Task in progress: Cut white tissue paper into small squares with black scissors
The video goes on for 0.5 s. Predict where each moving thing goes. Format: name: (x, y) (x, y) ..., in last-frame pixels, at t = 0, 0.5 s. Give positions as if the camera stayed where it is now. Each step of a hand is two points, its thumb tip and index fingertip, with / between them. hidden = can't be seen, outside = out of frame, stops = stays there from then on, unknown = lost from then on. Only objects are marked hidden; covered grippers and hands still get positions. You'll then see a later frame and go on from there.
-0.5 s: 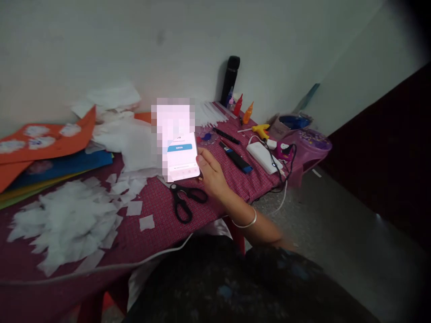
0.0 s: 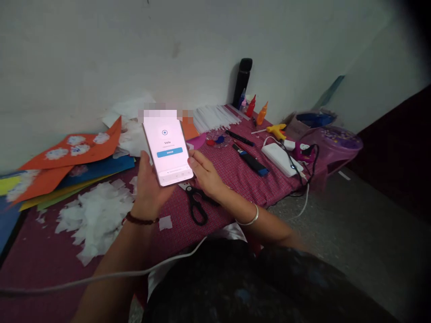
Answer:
smartphone with lit screen: (167, 149) (132, 157)
left hand: (146, 145)/(171, 141) (109, 150)/(140, 143)
right hand: (185, 157)/(180, 159) (160, 180)/(156, 168)

